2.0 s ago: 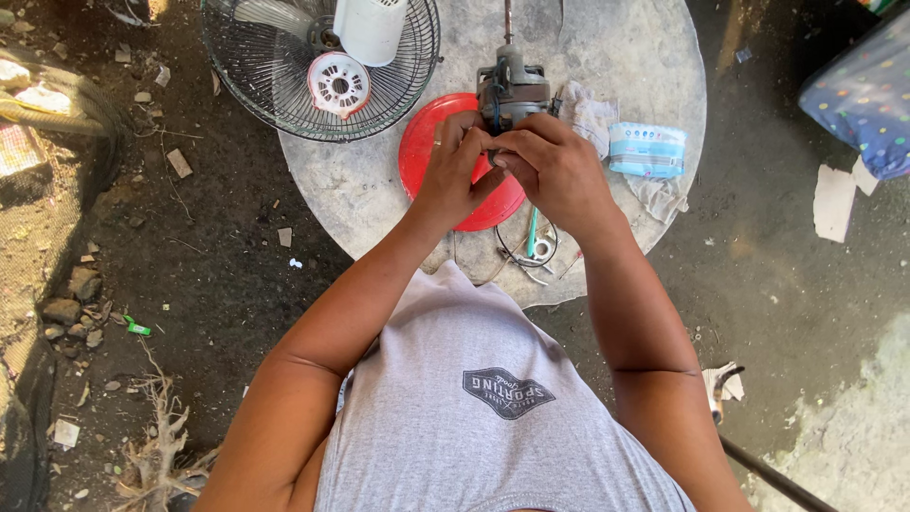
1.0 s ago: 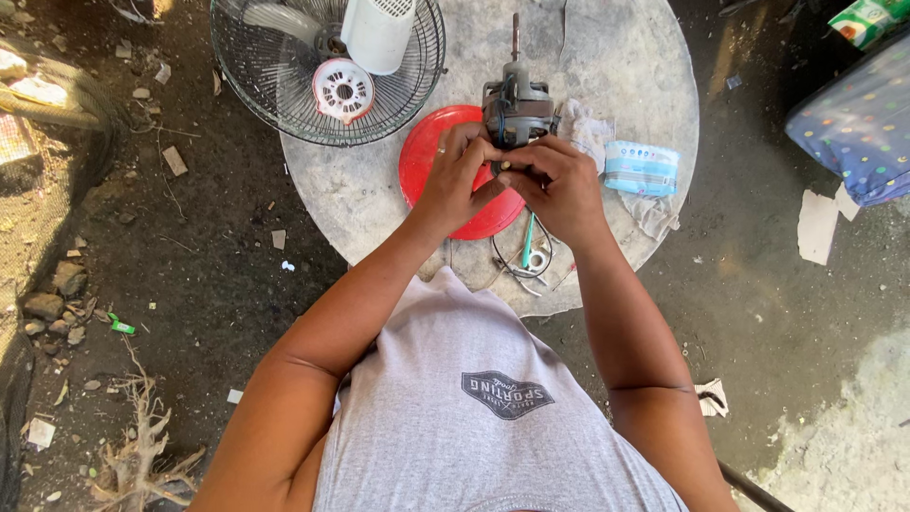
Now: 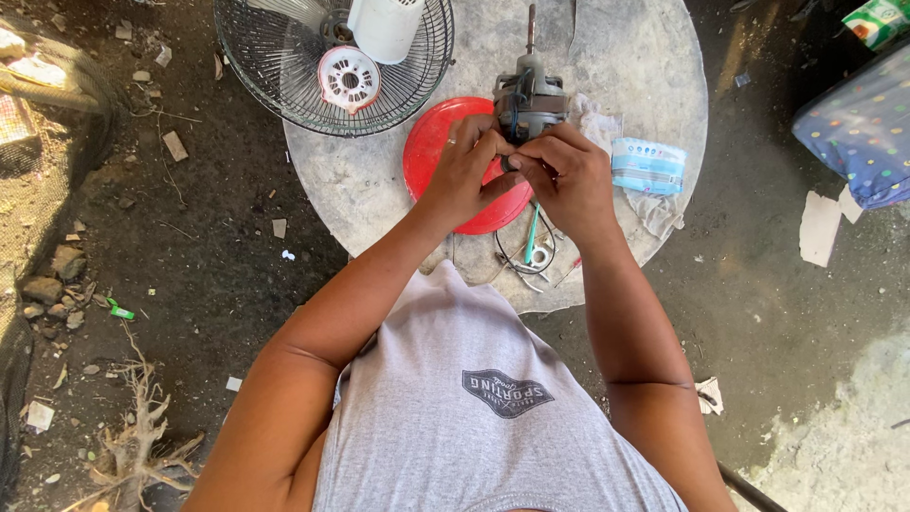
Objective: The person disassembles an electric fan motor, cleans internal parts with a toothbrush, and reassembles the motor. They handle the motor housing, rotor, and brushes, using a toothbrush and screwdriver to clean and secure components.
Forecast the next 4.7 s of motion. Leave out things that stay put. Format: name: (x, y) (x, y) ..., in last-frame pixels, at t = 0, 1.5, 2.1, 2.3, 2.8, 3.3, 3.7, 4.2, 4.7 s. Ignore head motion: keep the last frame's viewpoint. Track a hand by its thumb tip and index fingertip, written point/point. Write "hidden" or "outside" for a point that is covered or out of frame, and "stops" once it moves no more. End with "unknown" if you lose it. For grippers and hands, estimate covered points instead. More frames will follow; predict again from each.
black gearbox cover with yellowish knob: (512, 162) (495, 158) (476, 147) (457, 135) (432, 112) (447, 100) (443, 95) (458, 85) (484, 79)
left hand: (519, 177)/(506, 152) (511, 183)/(495, 154) (501, 166)/(486, 136) (489, 147)/(469, 119) (463, 115)/(439, 84) (477, 104)/(453, 68) (485, 96)/(455, 60) (486, 88)/(459, 54) (501, 84)/(478, 44)
right hand: (516, 158)/(520, 150) (530, 150)/(527, 135) (508, 157)/(511, 148) (494, 140)/(496, 131) (467, 107)/(470, 97) (469, 106)/(474, 86) (447, 118)/(457, 92) (471, 101)/(480, 77) (487, 98)/(506, 75)

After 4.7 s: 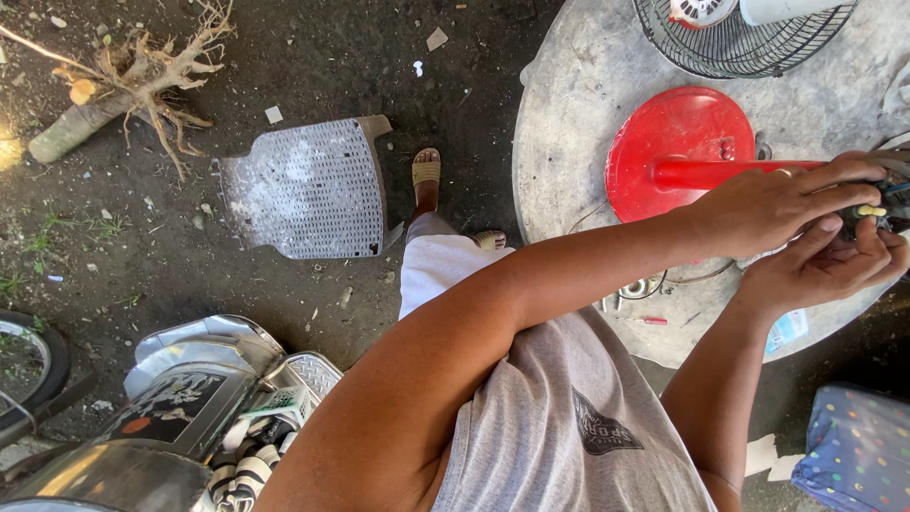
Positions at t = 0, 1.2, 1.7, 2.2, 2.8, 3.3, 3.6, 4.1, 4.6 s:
black gearbox cover with yellowish knob: (864, 215) (846, 221) outside outside stops
left hand: (840, 220)/(885, 183) (797, 220)/(841, 206) (796, 213)/(853, 202) (754, 229)/(801, 208) (622, 250)/(622, 230) (630, 237)/(633, 217) (622, 234)/(627, 215) (617, 223)/(620, 200) (624, 216)/(629, 194)
right hand: (836, 224)/(858, 222) (806, 232)/(811, 239) (807, 217)/(833, 222) (765, 294)/(806, 292) (762, 246)/(781, 242) (746, 249)/(755, 249) (738, 248)/(748, 248) (730, 246)/(736, 248) (725, 248)/(732, 249)

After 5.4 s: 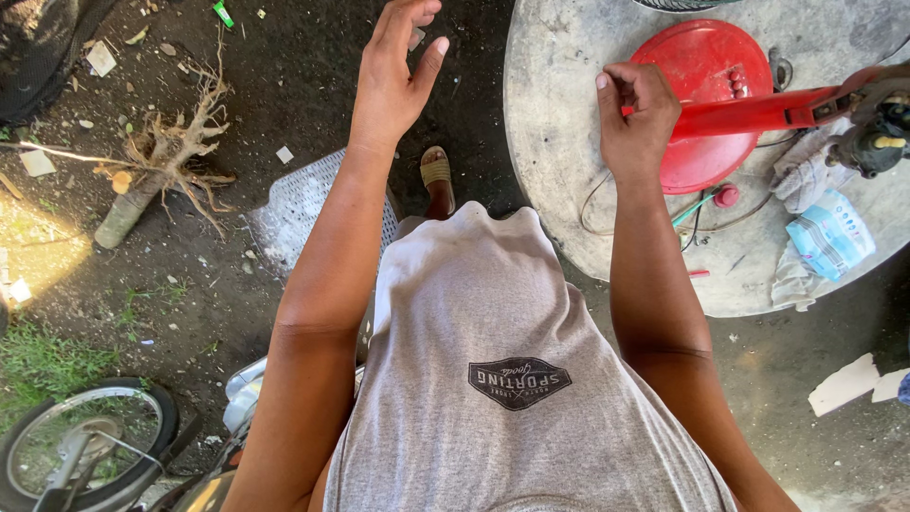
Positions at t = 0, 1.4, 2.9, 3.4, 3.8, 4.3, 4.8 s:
left hand: (447, 42)/(433, 5) (449, 90)/(405, 47) unknown
right hand: (601, 75)/(609, 75) (540, 90)/(574, 8) (754, 201)/(800, 200) (738, 179)/(789, 172) (687, 164)/(774, 136) (705, 202)/(777, 199) (710, 223)/(749, 227)

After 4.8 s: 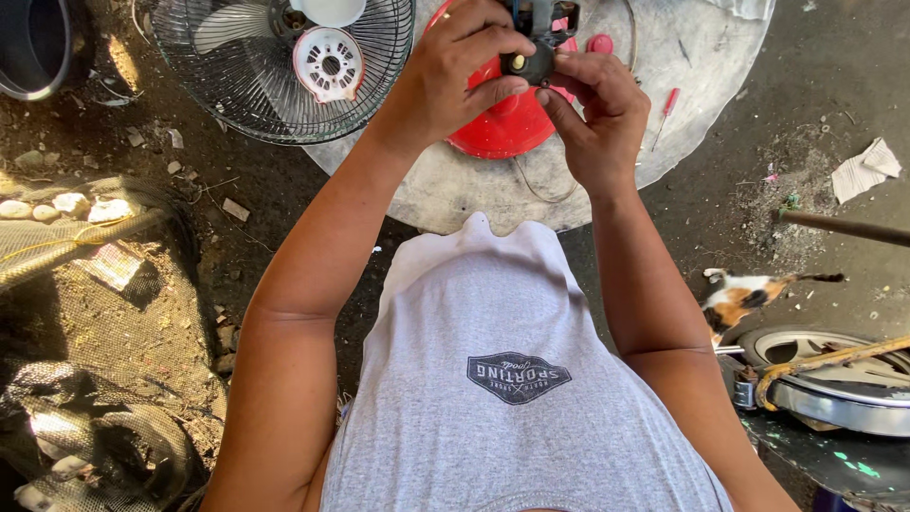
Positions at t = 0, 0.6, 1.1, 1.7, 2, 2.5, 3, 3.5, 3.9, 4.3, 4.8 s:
red-handled screwdriver: (667, 112) (667, 112) (667, 112) (667, 112) (667, 112) (667, 112) (667, 112) (667, 112) (615, 112) (618, 87) (534, 13)
left hand: (524, 90)/(524, 47) (407, 73)/(396, 46) (376, 153)/(374, 141) (379, 155)/(379, 148) (381, 159)/(378, 142) (385, 159)/(383, 147) (380, 146)/(379, 138) (368, 113)/(361, 111) (337, 98)/(331, 96) (361, 52)/(353, 44) (419, 69)/(419, 54)
right hand: (542, 95)/(558, 61) (540, 96)/(552, 73) (562, 148)/(569, 131) (576, 158)/(582, 143) (570, 147)/(574, 130) (568, 135)/(573, 118) (594, 143)/(601, 131) (618, 131)/(627, 126) (598, 116)/(623, 94) (600, 79)/(623, 47) (546, 18)/outside

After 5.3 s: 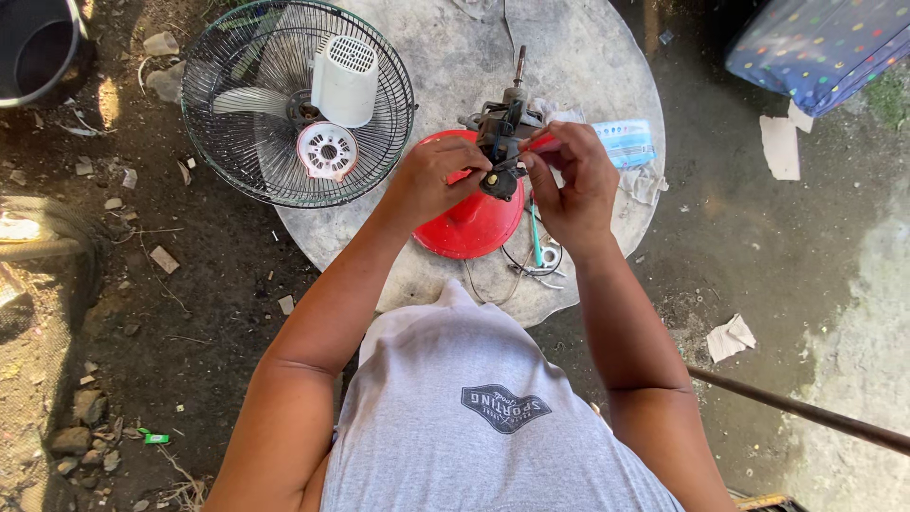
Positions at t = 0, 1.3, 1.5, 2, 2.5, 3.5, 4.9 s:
red-handled screwdriver: (532, 148) (502, 143) (495, 139) hidden hidden hidden hidden
left hand: (481, 176)/(485, 163) (471, 169)/(464, 147) (471, 170)/(465, 148) (471, 171)/(464, 148) (474, 170)/(474, 155) (469, 158)/(471, 145) (465, 158)/(465, 143)
right hand: (526, 158)/(553, 125) (503, 153)/(515, 123) (498, 150)/(508, 117) (467, 152)/(496, 134) (469, 150)/(478, 134) (496, 148)/(487, 142) (488, 151)/(473, 146)

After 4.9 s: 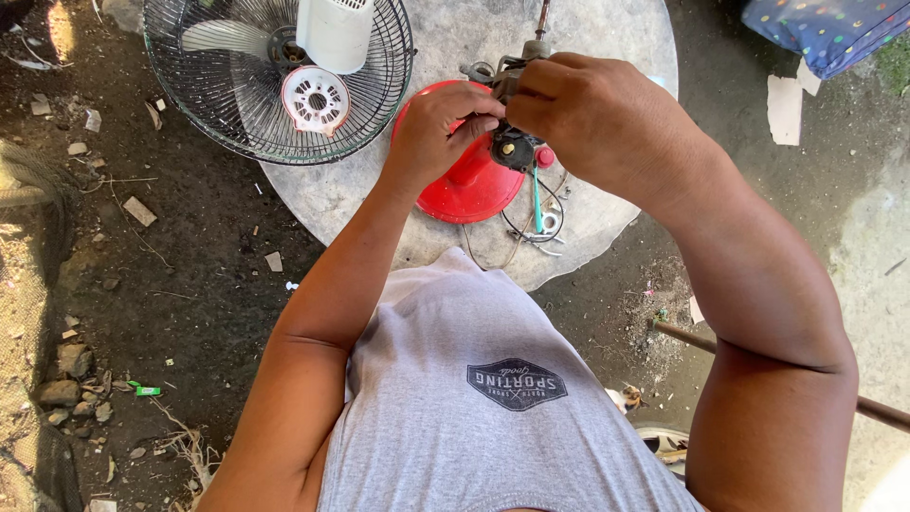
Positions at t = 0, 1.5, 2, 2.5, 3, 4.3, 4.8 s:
red-handled screwdriver: hidden hidden hidden hidden hidden (556, 100) (588, 139)
left hand: (498, 124)/(500, 107) (492, 139)/(493, 123) (491, 141)/(494, 124) (493, 142)/(493, 126) (493, 139)/(495, 123) (501, 140)/(500, 127) (510, 143)/(507, 126)
right hand: (541, 123)/(526, 117) (541, 134)/(515, 129) (535, 114)/(528, 98) (536, 137)/(516, 127) (522, 124)/(524, 103) (592, 113)/(588, 121) (611, 149)/(618, 152)

